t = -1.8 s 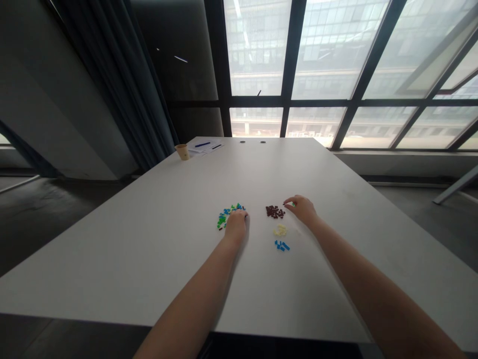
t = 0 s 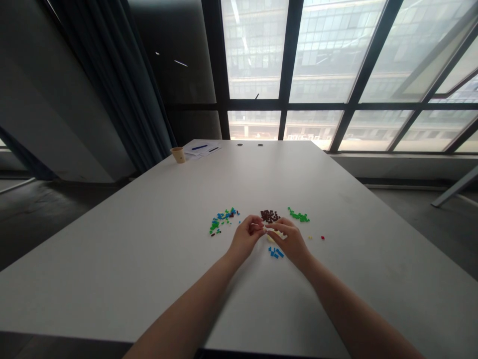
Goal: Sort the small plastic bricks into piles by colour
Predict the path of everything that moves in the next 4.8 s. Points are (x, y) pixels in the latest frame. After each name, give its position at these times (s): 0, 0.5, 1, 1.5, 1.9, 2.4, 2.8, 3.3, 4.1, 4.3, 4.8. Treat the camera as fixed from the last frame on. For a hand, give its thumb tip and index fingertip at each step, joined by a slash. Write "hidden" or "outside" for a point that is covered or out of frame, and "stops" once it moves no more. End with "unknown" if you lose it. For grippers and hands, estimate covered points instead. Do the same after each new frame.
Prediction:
small cream brick: (264, 228) (267, 230) (276, 228) (273, 233) hidden hidden hidden hidden hidden hidden hidden
small blue brick: (240, 222) hidden hidden hidden hidden hidden (240, 224) (260, 225) (266, 234) (270, 236) (283, 246)
left hand: (267, 231)/(262, 223) (267, 229)/(259, 220) (263, 226)/(259, 219) (259, 224)/(257, 220) (247, 219)/(249, 218) (239, 219)/(244, 217) (239, 224)/(242, 223) (260, 225)/(262, 226) (270, 237)/(272, 240) (268, 236)/(271, 234) (254, 224)/(256, 219)
right hand: (269, 231)/(264, 227) (270, 229)/(268, 228) (277, 228)/(276, 229) (277, 231)/(273, 232) (276, 232)/(269, 232) (284, 228)/(276, 226) (289, 225)/(282, 223) (286, 224)/(281, 223) (269, 236)/(267, 238) (273, 236)/(271, 240) (286, 245)/(283, 249)

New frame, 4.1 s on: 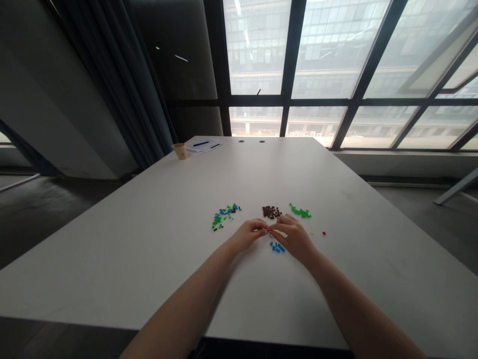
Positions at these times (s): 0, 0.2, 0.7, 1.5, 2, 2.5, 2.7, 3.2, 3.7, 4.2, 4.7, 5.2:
small blue brick: (267, 229) (271, 231) (284, 241) hidden hidden hidden hidden hidden hidden hidden hidden hidden
small blue brick: hidden hidden hidden hidden hidden hidden (264, 223) (269, 232) (267, 249) (267, 248) (285, 246) hidden
left hand: (271, 232)/(273, 235) (269, 231)/(272, 229) (255, 219)/(257, 215) (239, 216)/(243, 211) (239, 215)/(239, 215) (257, 217)/(256, 214) (263, 221)/(262, 221) (271, 232)/(273, 228) (273, 233)/(271, 229) (270, 230)/(268, 229) (264, 227)/(263, 226) (256, 219)/(255, 219)
right hand: (270, 231)/(268, 233) (274, 231)/(272, 236) (286, 240)/(284, 244) (291, 236)/(282, 238) (287, 235)/(281, 236) (284, 230)/(280, 231) (283, 229)/(281, 229) (272, 233)/(268, 229) (273, 232)/(272, 235) (270, 250)/(265, 250) (288, 245)/(286, 245) (287, 244)/(284, 244)

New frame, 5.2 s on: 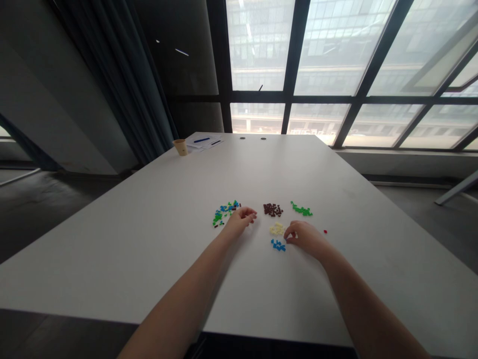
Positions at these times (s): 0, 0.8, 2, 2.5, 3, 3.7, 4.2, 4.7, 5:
small white brick: hidden hidden hidden hidden (262, 217) (270, 222) (280, 229) hidden hidden
left hand: (257, 215)/(256, 216) (257, 216)/(256, 217) (229, 205)/(233, 203) (232, 215)/(234, 216) (259, 212)/(259, 215) (268, 222)/(269, 224) (269, 225)/(271, 224) (231, 216)/(234, 216) (229, 220)/(233, 221)
right hand: (288, 241)/(284, 241) (288, 239)/(287, 238) (291, 240)/(284, 243) (292, 231)/(283, 234) (289, 229)/(279, 229) (276, 224)/(271, 223) (281, 231)/(280, 234) (291, 235)/(286, 237) (292, 236)/(287, 238)

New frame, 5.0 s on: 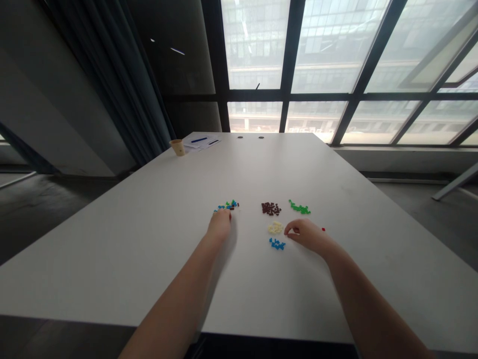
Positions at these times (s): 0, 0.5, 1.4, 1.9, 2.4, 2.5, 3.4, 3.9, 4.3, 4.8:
small green brick: hidden hidden (261, 222) (265, 222) (267, 224) (277, 215) (310, 208) hidden hidden hidden
small green brick: hidden hidden hidden hidden hidden hidden hidden (252, 213) (264, 222) (265, 229)
left hand: (227, 220)/(231, 221) (224, 220)/(227, 222) (263, 223)/(259, 214) (265, 222)/(263, 216) (264, 221)/(263, 217) (256, 213)/(254, 213) (223, 220)/(229, 216) (251, 216)/(249, 207) (263, 227)/(265, 213) (265, 230)/(265, 217)
right hand: (290, 234)/(286, 237) (290, 234)/(285, 236) (279, 225)/(273, 227) (270, 226)/(266, 224) (272, 224)/(268, 224) (284, 216)/(280, 215) (318, 210)/(313, 207) (294, 211)/(287, 207) (270, 228)/(264, 221) (269, 231)/(262, 226)

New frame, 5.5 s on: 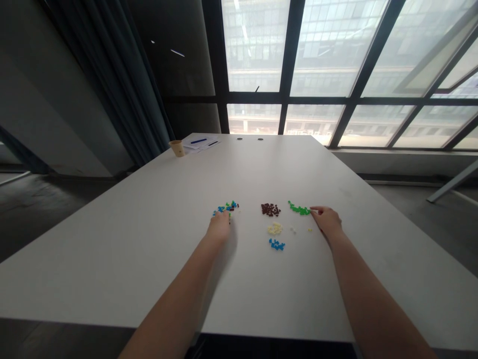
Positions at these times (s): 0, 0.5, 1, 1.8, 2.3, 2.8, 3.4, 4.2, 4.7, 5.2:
small green brick: hidden hidden hidden hidden (252, 217) (260, 224) (273, 212) (309, 198) (303, 204) hidden
left hand: (227, 225)/(228, 220) (227, 221)/(231, 222) (223, 218)/(227, 219) (222, 218)/(227, 219) (251, 222)/(249, 212) (258, 228)/(257, 218) (237, 214)/(238, 210) (215, 216)/(220, 214) (214, 215)/(219, 214) (218, 211)/(225, 209)
right hand: (312, 211)/(312, 209) (314, 210)/(311, 208) (313, 208)/(309, 205) (311, 209)/(307, 207) (304, 209)/(300, 208) (276, 224)/(272, 216) (274, 213)/(272, 214) (311, 197)/(308, 197) (304, 203)/(302, 206) (304, 204)/(301, 207)

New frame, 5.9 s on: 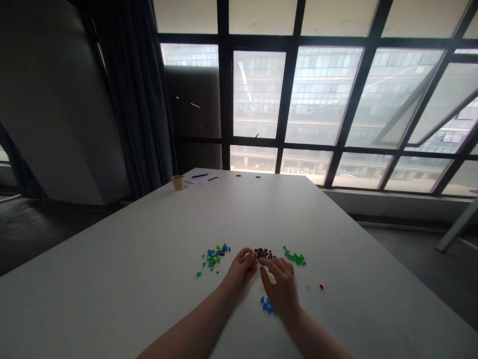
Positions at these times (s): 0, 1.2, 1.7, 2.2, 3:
small pale brick: (258, 260) (267, 282) (274, 281) hidden hidden
left hand: (255, 256)/(251, 253) (245, 256)/(251, 252) (233, 255)/(235, 252) stops
right hand: (264, 267)/(259, 262) (270, 281)/(268, 284) (275, 280)/(278, 288) (275, 291)/(261, 296) (279, 278)/(269, 285)

